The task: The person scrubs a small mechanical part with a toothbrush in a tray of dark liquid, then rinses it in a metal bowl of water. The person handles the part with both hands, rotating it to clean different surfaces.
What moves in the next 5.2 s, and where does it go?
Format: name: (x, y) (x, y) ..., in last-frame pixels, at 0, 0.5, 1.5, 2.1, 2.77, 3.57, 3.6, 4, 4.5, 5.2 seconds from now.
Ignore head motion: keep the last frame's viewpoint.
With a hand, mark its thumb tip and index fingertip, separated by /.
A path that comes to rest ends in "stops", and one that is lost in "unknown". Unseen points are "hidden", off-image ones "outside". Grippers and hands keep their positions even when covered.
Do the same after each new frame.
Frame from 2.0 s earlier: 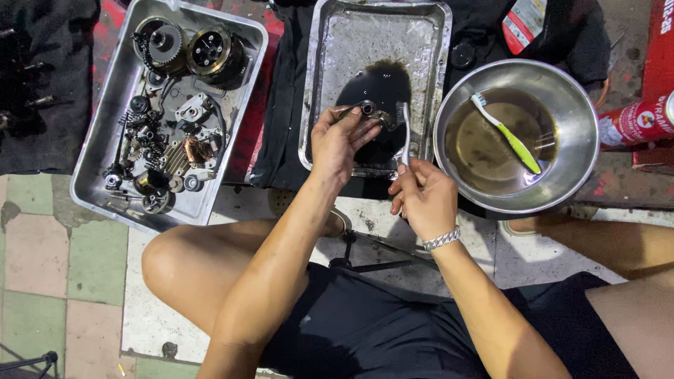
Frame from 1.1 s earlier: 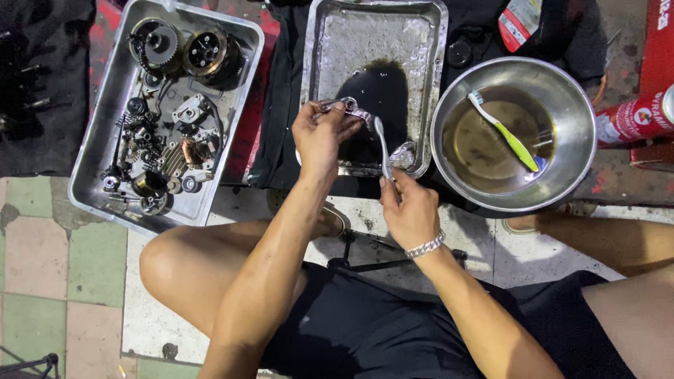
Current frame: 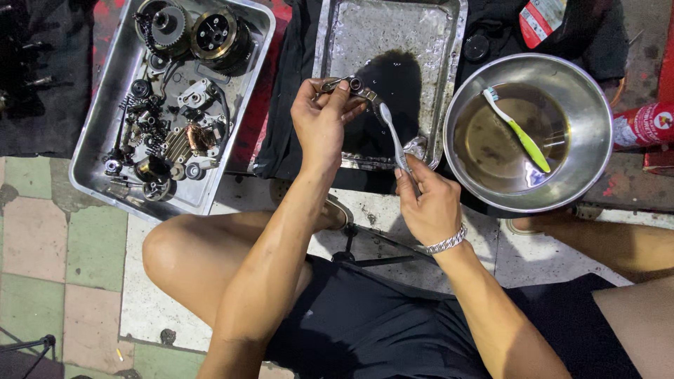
small metal lever arm with roller: (355, 86) (357, 87) (356, 90) (370, 99) (342, 74) (363, 86) (362, 86) (360, 93) (356, 91) (380, 99)
gray toothbrush: (398, 146) (408, 144) (405, 150) (416, 120) (395, 132) (385, 136) (379, 141) (382, 144) (411, 157) (412, 149)
left hand: (342, 82)/(339, 85) (346, 82)/(342, 82) (347, 83)/(343, 86) (379, 110)/(372, 102) (333, 70)/(328, 72) (357, 85)/(353, 89) (357, 86)/(352, 90) (354, 90)/(348, 95) (359, 89)/(359, 86) (376, 112)/(380, 101)
right hand: (399, 173)/(406, 155) (412, 168)/(415, 148) (410, 172)/(414, 155) (436, 110)/(429, 103) (403, 147)/(407, 138) (375, 161)/(370, 167) (369, 165)/(365, 170) (373, 164)/(373, 173) (401, 164)/(398, 181) (404, 165)/(402, 172)

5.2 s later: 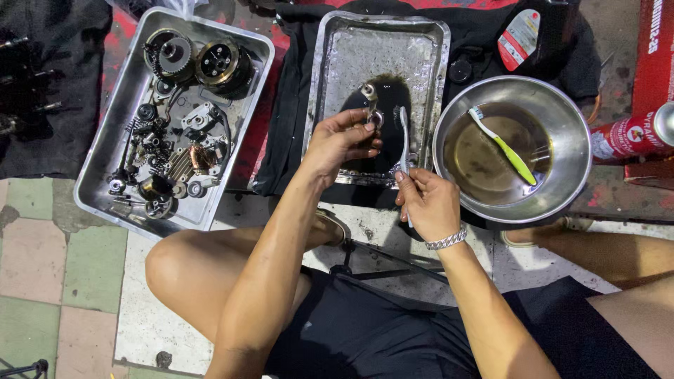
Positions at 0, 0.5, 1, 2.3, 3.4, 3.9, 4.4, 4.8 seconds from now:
small metal lever arm with roller: (373, 114) (376, 120) (382, 122) (372, 138) (368, 104) (370, 106) (368, 106) (380, 122)
gray toothbrush: (404, 160) (407, 151) (408, 153) (426, 104) (408, 156) (418, 160) (390, 156) (408, 173)
left hand: (370, 126)/(374, 116) (377, 126)/(373, 118) (382, 132)/(379, 121) (363, 146)/(367, 136) (361, 117)/(366, 105) (367, 121)/(369, 111) (364, 121)/(366, 109) (372, 143)/(372, 124)
right hand: (397, 175)/(395, 182) (400, 172)/(401, 172) (400, 174)/(403, 171) (449, 87)/(460, 83) (418, 154)/(397, 171) (410, 165)/(404, 186) (383, 173)/(392, 198) (401, 189)/(402, 207)

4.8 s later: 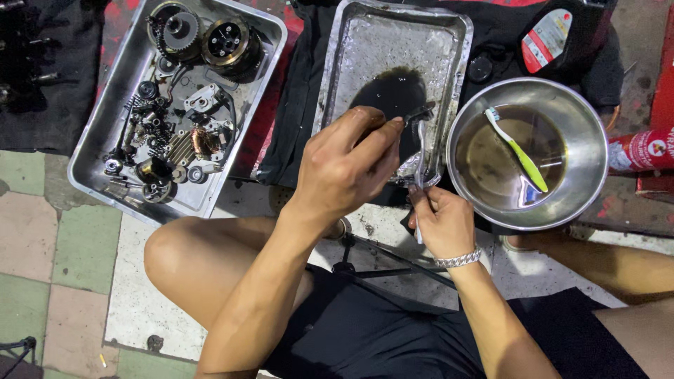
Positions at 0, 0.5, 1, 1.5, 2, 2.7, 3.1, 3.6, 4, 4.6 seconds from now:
small metal lever arm with roller: (404, 120) (407, 160) (412, 163) (415, 165) (410, 128) (397, 121) stops
gray toothbrush: (420, 173) (414, 183) (414, 184) (415, 186) (413, 181) (434, 181) stops
left hand: (394, 141)/(397, 122) (409, 171)/(406, 152) (411, 180)/(413, 158) (411, 182)/(416, 158) (394, 153)/(399, 132) (390, 156)/(389, 128) stops
right hand: (412, 189)/(411, 207) (407, 193)/(407, 211) (408, 192)/(406, 205) (408, 192)/(406, 200) (407, 194)/(409, 203) (424, 203)/(428, 195) (423, 202)/(431, 194) stops

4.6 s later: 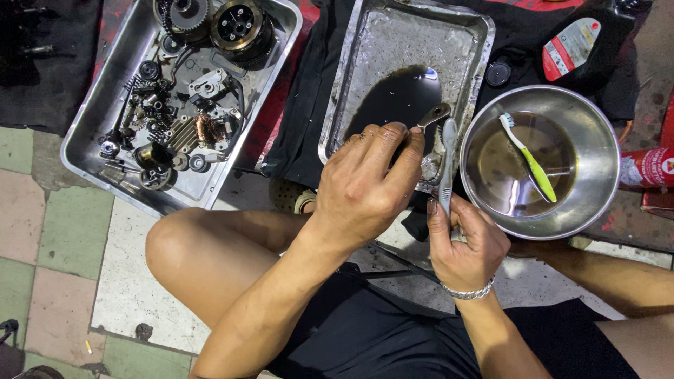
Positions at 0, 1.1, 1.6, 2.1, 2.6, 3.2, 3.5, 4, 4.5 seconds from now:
gray toothbrush: (445, 182) (453, 175) (446, 178) (443, 176) (442, 177) (444, 178) (460, 177) (465, 179) (473, 177)
right hand: (433, 202)/(449, 193) (440, 197)/(447, 185) (435, 199)/(443, 190) (433, 199)/(444, 189) (432, 197)/(440, 186) (433, 197)/(440, 187) (446, 197)/(450, 190) (443, 205)/(446, 194) (451, 202)/(456, 195)

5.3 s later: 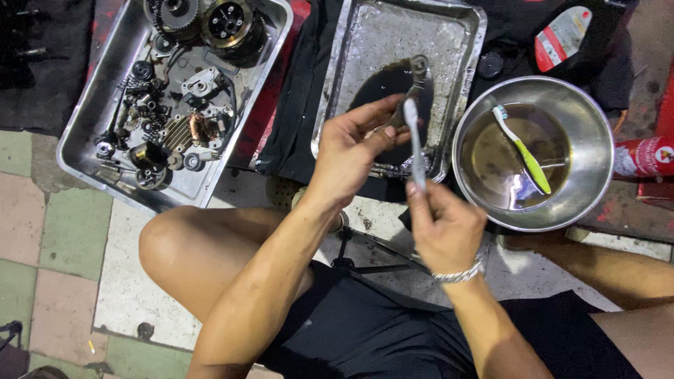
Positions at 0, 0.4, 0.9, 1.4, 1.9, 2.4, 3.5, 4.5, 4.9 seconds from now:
small metal lever arm with roller: (409, 100) (403, 99) (385, 97) (422, 97) (457, 148) (453, 163) (447, 154) (428, 140) (439, 145)
gray toothbrush: (417, 163) (406, 167) (411, 150) (390, 135) stops
green and white toothbrush: (522, 149) (522, 149) (522, 149) (495, 157) (499, 170) (524, 173) (514, 166) (470, 169) (496, 163)
left hand: (392, 131)/(400, 99) (390, 127)/(392, 95) (382, 107)/(380, 98) (420, 109)/(417, 98) (455, 161)/(448, 151) (453, 169)/(450, 161) (445, 157)/(445, 150) (424, 147)/(423, 143) (434, 146)/(434, 141)
right hand: (414, 187)/(415, 182) (404, 186)/(404, 179) (407, 159)/(419, 144) (496, 175)/(504, 169) (493, 179)/(500, 178) (509, 186)/(500, 203) (502, 180)/(508, 174) (461, 183)/(460, 168) (480, 180)/(480, 160)

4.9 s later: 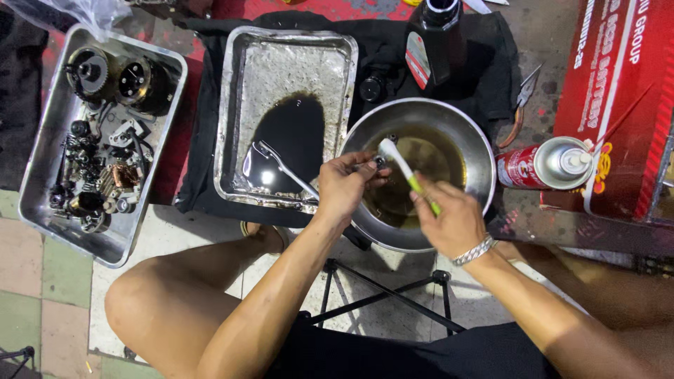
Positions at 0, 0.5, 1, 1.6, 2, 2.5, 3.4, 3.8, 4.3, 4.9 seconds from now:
small metal lever arm with roller: (380, 160) (377, 153) (385, 173) (384, 123) (376, 138) (383, 133) (386, 135) (381, 137) (382, 134) (384, 144)
green and white toothbrush: (412, 180) (412, 185) (432, 173) (409, 174) (396, 193) (412, 175) (396, 190) (414, 172) (413, 172) (407, 187)
left hand: (372, 162)/(377, 156) (367, 159)/(376, 146) (365, 181)/(387, 171) (370, 144)/(377, 125) (364, 151)/(370, 134) (351, 142)/(374, 134) (344, 133)/(379, 136) (343, 133)/(378, 136) (345, 136)/(374, 137) (369, 152)/(383, 139)
right hand: (414, 194)/(414, 173) (414, 202)/(414, 178) (460, 181)/(426, 165) (409, 193)/(408, 180) (396, 209)/(402, 187) (409, 201)/(410, 178) (405, 202)/(403, 177) (413, 197)/(414, 173) (416, 192)/(418, 169) (413, 202)/(412, 178)

